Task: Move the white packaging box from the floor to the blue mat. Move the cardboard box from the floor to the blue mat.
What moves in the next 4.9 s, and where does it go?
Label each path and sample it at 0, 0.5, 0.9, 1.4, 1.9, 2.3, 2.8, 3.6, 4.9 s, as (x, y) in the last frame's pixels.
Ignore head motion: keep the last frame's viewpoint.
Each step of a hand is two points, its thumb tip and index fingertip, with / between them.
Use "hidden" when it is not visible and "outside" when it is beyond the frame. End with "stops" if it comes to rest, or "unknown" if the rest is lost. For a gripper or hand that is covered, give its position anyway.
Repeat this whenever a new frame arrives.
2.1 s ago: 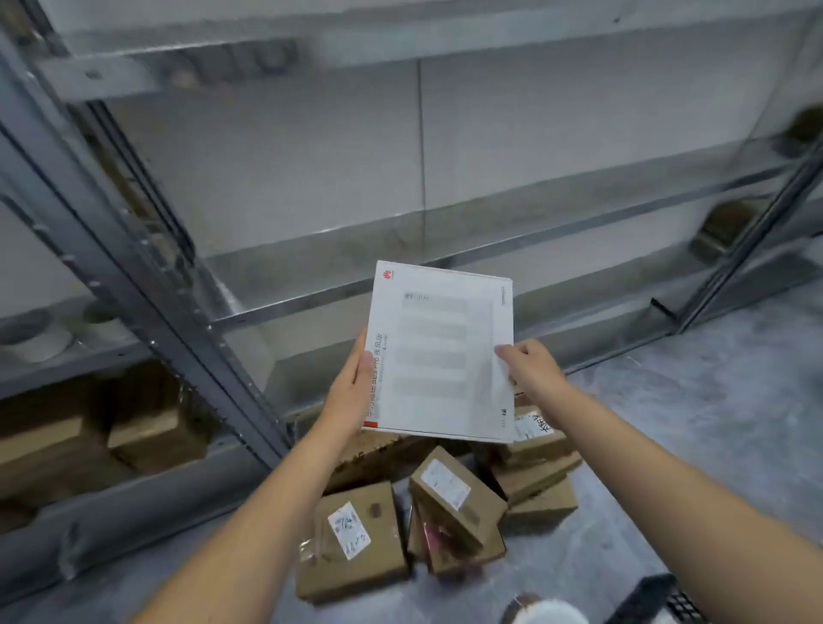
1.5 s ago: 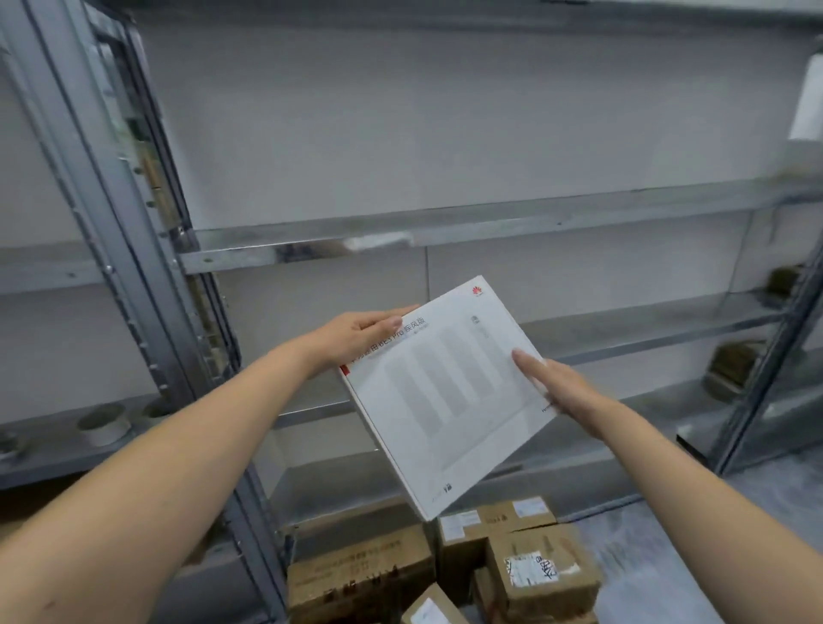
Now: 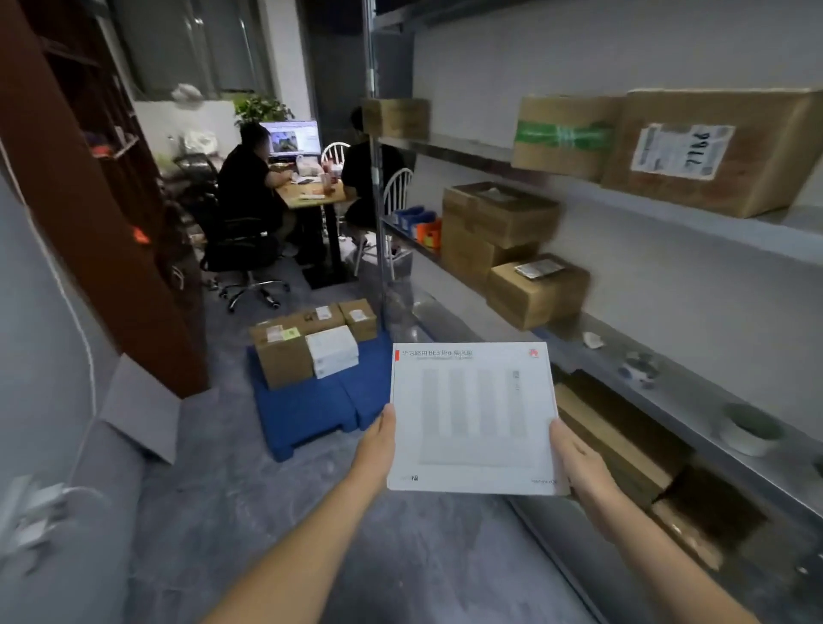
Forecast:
white Huawei router box: (473, 417) (416, 319) (376, 289) (344, 278) (345, 308) (338, 328) (335, 328) (335, 328) hidden
left hand: (391, 402)/(411, 421) (366, 310)/(380, 324) (339, 298)/(347, 306) (312, 280)/(310, 280) (322, 316)/(319, 311) (322, 335)/(319, 334) (324, 324)/(317, 324) (307, 194)/(303, 187) (466, 301)/(501, 288)
right hand: (554, 419)/(543, 424) (461, 305)/(456, 323) (406, 269)/(402, 279) (371, 271)/(368, 272) (368, 302)/(368, 305) (358, 325)/(354, 321) (354, 316)/(354, 313) (328, 193)/(334, 190) (464, 321)/(506, 328)

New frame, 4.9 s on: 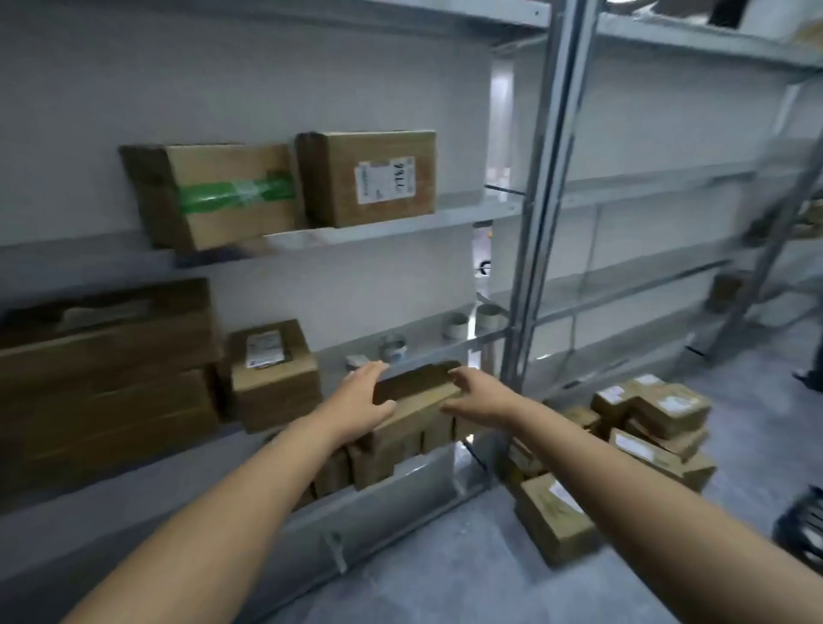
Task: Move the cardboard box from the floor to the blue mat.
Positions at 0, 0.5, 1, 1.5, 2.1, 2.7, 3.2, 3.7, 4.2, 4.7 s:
oblong cardboard box with printed barcode: (643, 455) (643, 455) (643, 455) (643, 455) (634, 450) (640, 407) (660, 334) (561, 352) (393, 489) (168, 596)
left hand: (396, 401)/(387, 362) (566, 397)/(560, 369) (624, 354)/(621, 338) (666, 355)/(660, 347) (610, 426)/(602, 427) (611, 388)/(613, 389) (626, 322)/(631, 324) (562, 381)/(530, 360) (411, 559)/(355, 557) outside
right hand: (438, 408)/(448, 375) (630, 428)/(641, 405) (692, 368)/(705, 364) (732, 367)/(733, 368) (667, 451)/(676, 458) (671, 407)/(669, 412) (690, 321)/(693, 315) (577, 327)/(569, 328) (402, 443)/(386, 433) (174, 528)/(175, 514)

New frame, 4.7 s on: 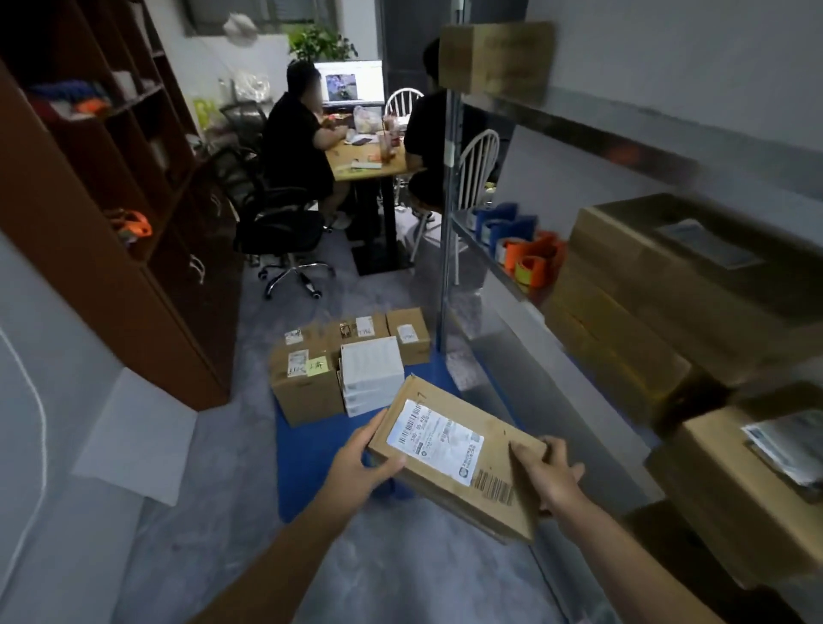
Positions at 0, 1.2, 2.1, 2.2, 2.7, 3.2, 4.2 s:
oblong cardboard box with printed barcode: (457, 458) (435, 331) (418, 365) (417, 356) (414, 338) (414, 338) hidden
left hand: (406, 460)/(388, 412) (421, 335)/(420, 323) (423, 375)/(423, 376) (424, 366)/(427, 366) (389, 240)/(381, 230) (364, 172)/(356, 149) (562, 426)/(618, 381)
right hand: (515, 442)/(534, 438) (453, 358)/(456, 351) (428, 380)/(430, 381) (427, 373)/(425, 372) (404, 243)/(405, 238) (384, 176)/(386, 164) (589, 487)/(659, 472)

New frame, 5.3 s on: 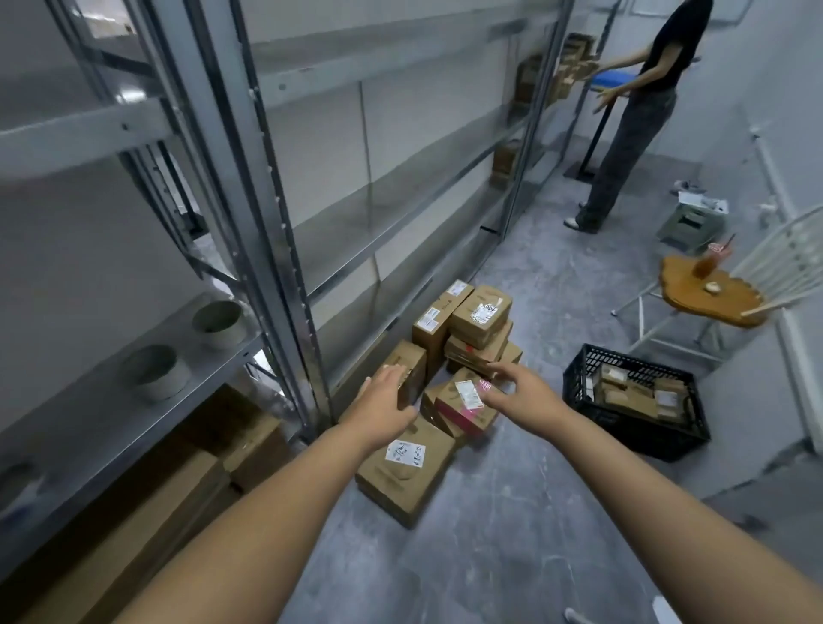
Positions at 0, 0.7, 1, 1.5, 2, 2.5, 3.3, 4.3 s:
square cardboard box with pink tape: (468, 400) (468, 400) (472, 396) (460, 410) (462, 331) (507, 269) (388, 365) hidden
left hand: (416, 405)/(402, 361) (487, 348)/(477, 338) (464, 402)/(459, 400) (453, 410)/(455, 409) (439, 314)/(437, 306) (490, 240)/(482, 232) (403, 414)/(391, 417) unknown
right hand: (481, 396)/(486, 367) (523, 343)/(523, 336) (488, 383)/(492, 379) (477, 385)/(483, 384) (497, 308)/(498, 319) (564, 248)/(551, 262) (445, 317)/(421, 304) unknown

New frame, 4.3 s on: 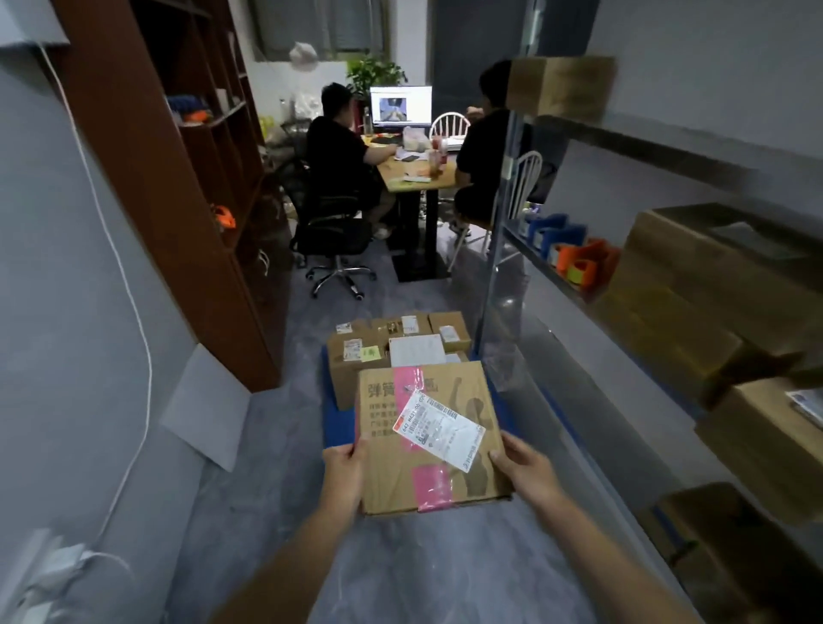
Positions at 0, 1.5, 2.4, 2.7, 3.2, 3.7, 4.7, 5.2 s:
square cardboard box with pink tape: (430, 436) (368, 416) (360, 362) (360, 362) (360, 362) hidden hidden hidden
left hand: (367, 440)/(379, 463) (343, 427)/(339, 428) (342, 328)/(338, 326) (339, 253)/(333, 243) (356, 202)/(362, 182) (432, 223)/(454, 198) outside unknown
right hand: (489, 449)/(490, 431) (389, 417)/(389, 413) (398, 326)/(397, 323) (399, 243)/(404, 240) (391, 208)/(406, 199) (462, 225)/(495, 219) unknown

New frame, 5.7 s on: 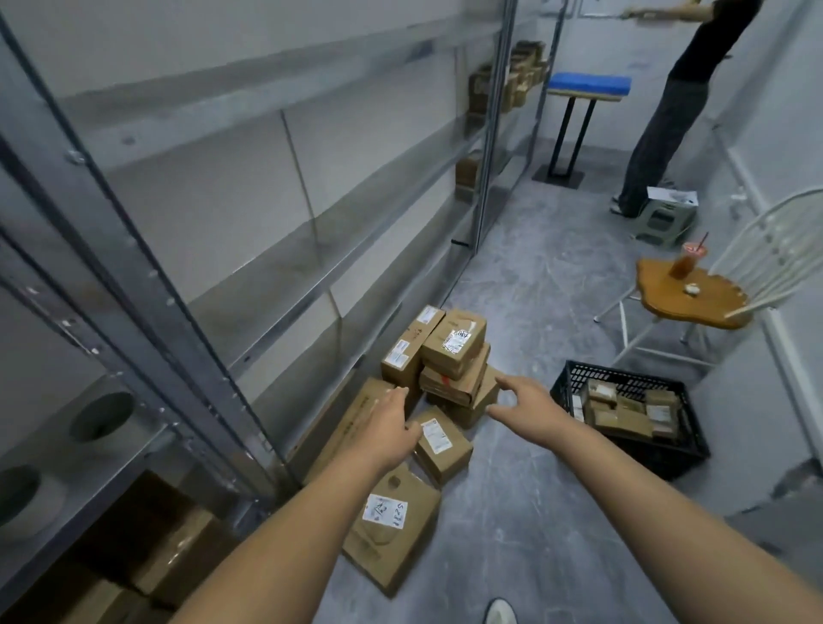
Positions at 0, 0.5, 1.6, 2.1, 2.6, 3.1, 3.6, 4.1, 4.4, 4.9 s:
small plain cardboard box with white label: (440, 444) (440, 444) (438, 445) (415, 346) (399, 240) (396, 179) (408, 153) (398, 155) (409, 178) (367, 245)
left hand: (421, 424)/(409, 386) (446, 389)/(437, 376) (432, 452)/(427, 448) (410, 355)/(408, 354) (417, 227)/(389, 251) (438, 167)/(395, 201) (348, 153)/(334, 173) (345, 129)/(377, 139) (386, 185)/(387, 202) (345, 257)/(349, 269)
right hand: (489, 409)/(489, 383) (485, 356)/(485, 345) (452, 430)/(449, 430) (436, 318)/(428, 316) (440, 215)/(426, 192) (457, 162)/(439, 173) (476, 126)/(454, 156) (466, 101)/(453, 127) (444, 147)/(434, 167) (410, 208)/(397, 217)

